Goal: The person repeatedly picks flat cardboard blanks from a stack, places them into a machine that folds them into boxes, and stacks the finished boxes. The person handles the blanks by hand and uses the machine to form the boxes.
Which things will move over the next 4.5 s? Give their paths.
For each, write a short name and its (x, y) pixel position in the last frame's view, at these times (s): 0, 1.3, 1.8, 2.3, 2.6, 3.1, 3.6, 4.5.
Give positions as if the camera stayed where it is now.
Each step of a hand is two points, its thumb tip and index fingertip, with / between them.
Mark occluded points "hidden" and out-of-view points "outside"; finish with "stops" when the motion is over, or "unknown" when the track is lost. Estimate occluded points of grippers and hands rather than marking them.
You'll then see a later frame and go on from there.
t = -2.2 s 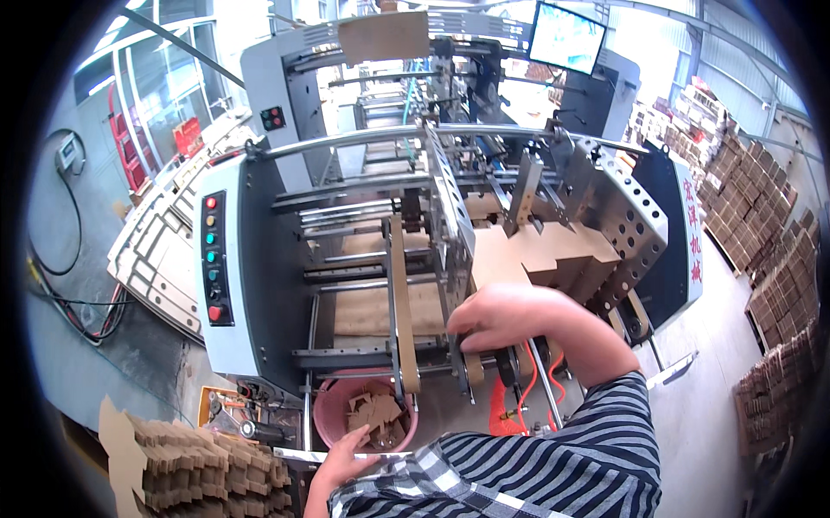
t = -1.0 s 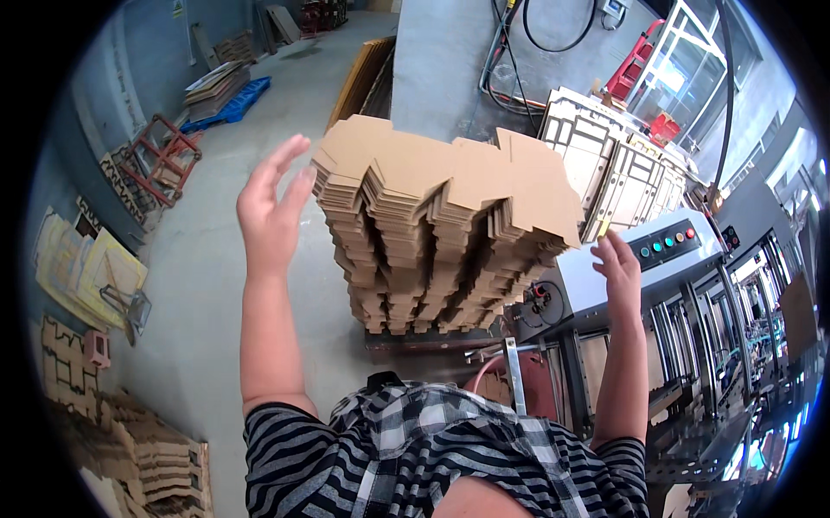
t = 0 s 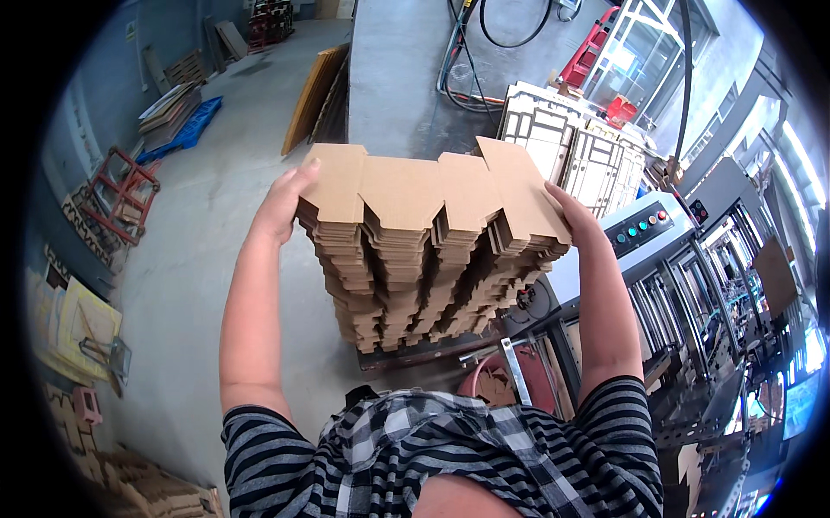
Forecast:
bundle of flat brown cardboard blanks: (437, 193) (436, 182) (435, 169) (440, 192) (441, 194) (446, 193) stops
left hand: (313, 158)/(321, 167) (310, 152)/(321, 152) (312, 141)/(306, 130) (324, 185)/(284, 119) (324, 181)/(290, 118) (340, 183)/(303, 126) (345, 175)/(302, 120) (354, 176)/(341, 102)
right hand: (548, 184)/(541, 200) (564, 172)/(551, 178) (573, 169)/(557, 171) (570, 212)/(562, 182) (571, 214)/(563, 181) (572, 213)/(570, 183) (566, 213)/(560, 187) (562, 214)/(561, 186)

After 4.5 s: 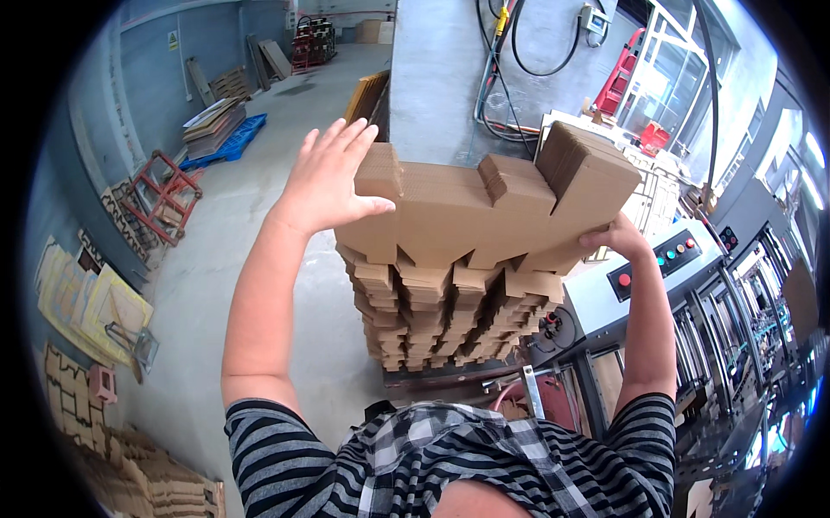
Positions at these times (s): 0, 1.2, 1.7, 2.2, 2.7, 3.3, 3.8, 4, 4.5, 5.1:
left hand: (381, 199)/(370, 132) (505, 224)/(475, 170) (524, 215)/(493, 151) (496, 230)/(468, 161) (497, 231)/(480, 174) (502, 219)/(492, 182) (502, 218)/(491, 188) (498, 216)/(493, 189) stops
right hand: (583, 242)/(583, 214) (582, 245)/(580, 215) (582, 246)/(580, 215) (580, 246)/(579, 215) (526, 156)/(518, 133) (408, 167)/(404, 168) (403, 174)/(401, 168) (404, 173)/(403, 169) (419, 163)/(419, 160) (416, 155)/(417, 152)

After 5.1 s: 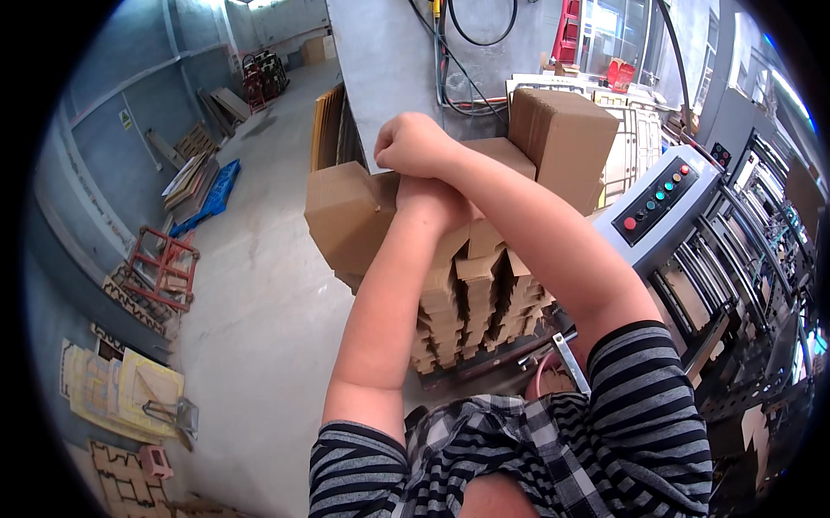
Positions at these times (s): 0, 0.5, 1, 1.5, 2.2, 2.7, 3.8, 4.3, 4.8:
left hand: (479, 196)/(466, 172) (444, 172)/(436, 148) (486, 196)/(459, 151) (492, 210)/(472, 160) (494, 217)/(443, 152) (489, 219)/(447, 162) (497, 215)/(456, 170) (501, 214)/(459, 167) (492, 221)/(453, 168)
right hand: (385, 163)/(386, 159) (384, 208)/(381, 189) (385, 180)/(384, 175) (415, 153)/(420, 124) (583, 168)/(577, 141) (579, 168)/(575, 144) (608, 127)/(593, 112) (610, 128)/(598, 110) (496, 202)/(457, 123)

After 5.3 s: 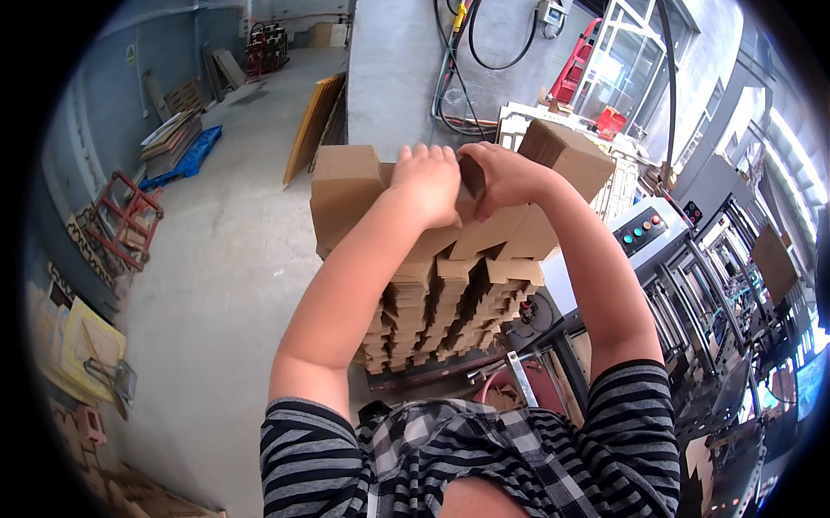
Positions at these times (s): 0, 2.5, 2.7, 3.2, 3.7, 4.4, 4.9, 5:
bundle of flat brown cardboard blanks: (456, 205) (770, 353) hidden (757, 458) (744, 448) (736, 455) (723, 457) (724, 458)
left hand: (452, 221)/(441, 158) (695, 255)/(718, 197) (704, 294)/(723, 243) (660, 390)/(692, 358) (610, 403)/(640, 376) (600, 410)/(628, 390) (600, 418)/(622, 400) (601, 418)/(622, 400)
right hand: (485, 215)/(463, 151) (752, 394)/(772, 361) (757, 469)/(768, 447) (759, 473)/(757, 475) (741, 460)/(736, 464) (728, 464)/(720, 470) (711, 461)/(702, 467) (711, 461)/(702, 465)

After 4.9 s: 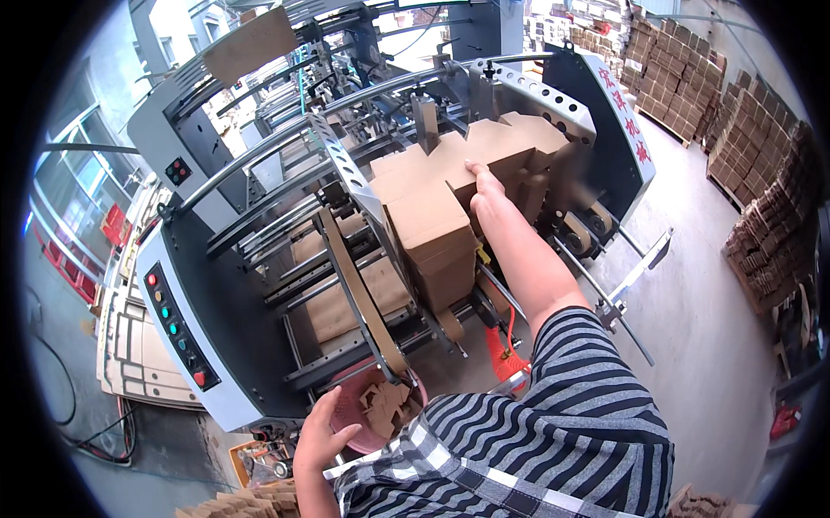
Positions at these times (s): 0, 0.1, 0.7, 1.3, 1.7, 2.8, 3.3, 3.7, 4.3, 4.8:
left hand: (358, 431)/(337, 390) (358, 429)/(338, 389) (359, 422)/(344, 383) (367, 423)/(350, 388) (371, 422)/(356, 390) (459, 287)/(448, 271) (459, 278)/(449, 272) (456, 282)/(449, 269) (461, 298)/(454, 277) (467, 305)/(459, 280)
right hand: (463, 161)/(468, 169) (462, 163)/(465, 170) (470, 170)/(475, 186) (548, 117)/(550, 139) (538, 129)/(546, 153) (465, 259)/(476, 242) (471, 224)/(479, 224) (472, 213)/(481, 215) (534, 203)/(541, 203) (538, 207)/(542, 208)

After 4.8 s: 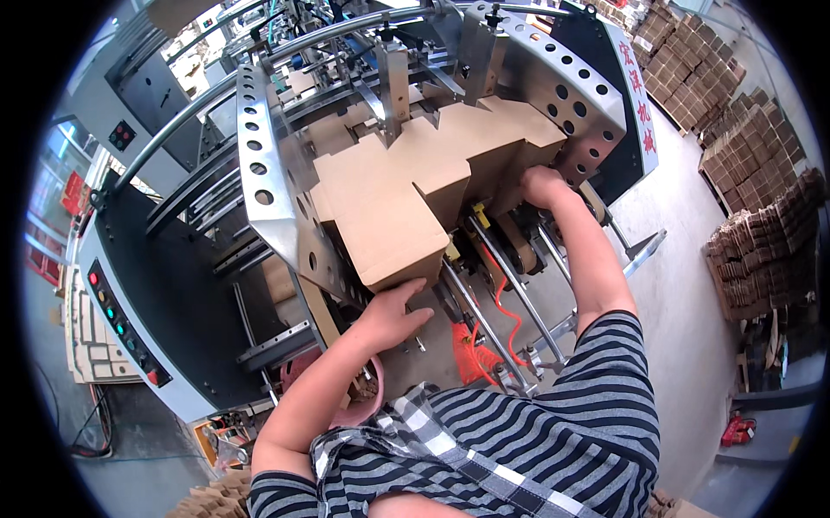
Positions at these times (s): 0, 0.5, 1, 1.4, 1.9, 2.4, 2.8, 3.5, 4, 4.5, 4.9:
left hand: (427, 317)/(420, 281) (426, 331)/(421, 290) (421, 351)/(419, 315) (408, 373)/(412, 340) (401, 381)/(401, 352) (408, 368)/(413, 328) (392, 381)/(395, 340) (401, 387)/(405, 357) (370, 438)/(366, 424) outside outside
right hand: (524, 189)/(529, 190) (530, 178)/(538, 178) (524, 189)/(526, 188) (520, 188)/(527, 185) (529, 176)/(533, 174) (529, 174)/(532, 171) (470, 225)/(465, 219) (466, 267)/(462, 229) (348, 440)/(329, 432) (379, 498)/(364, 499) outside

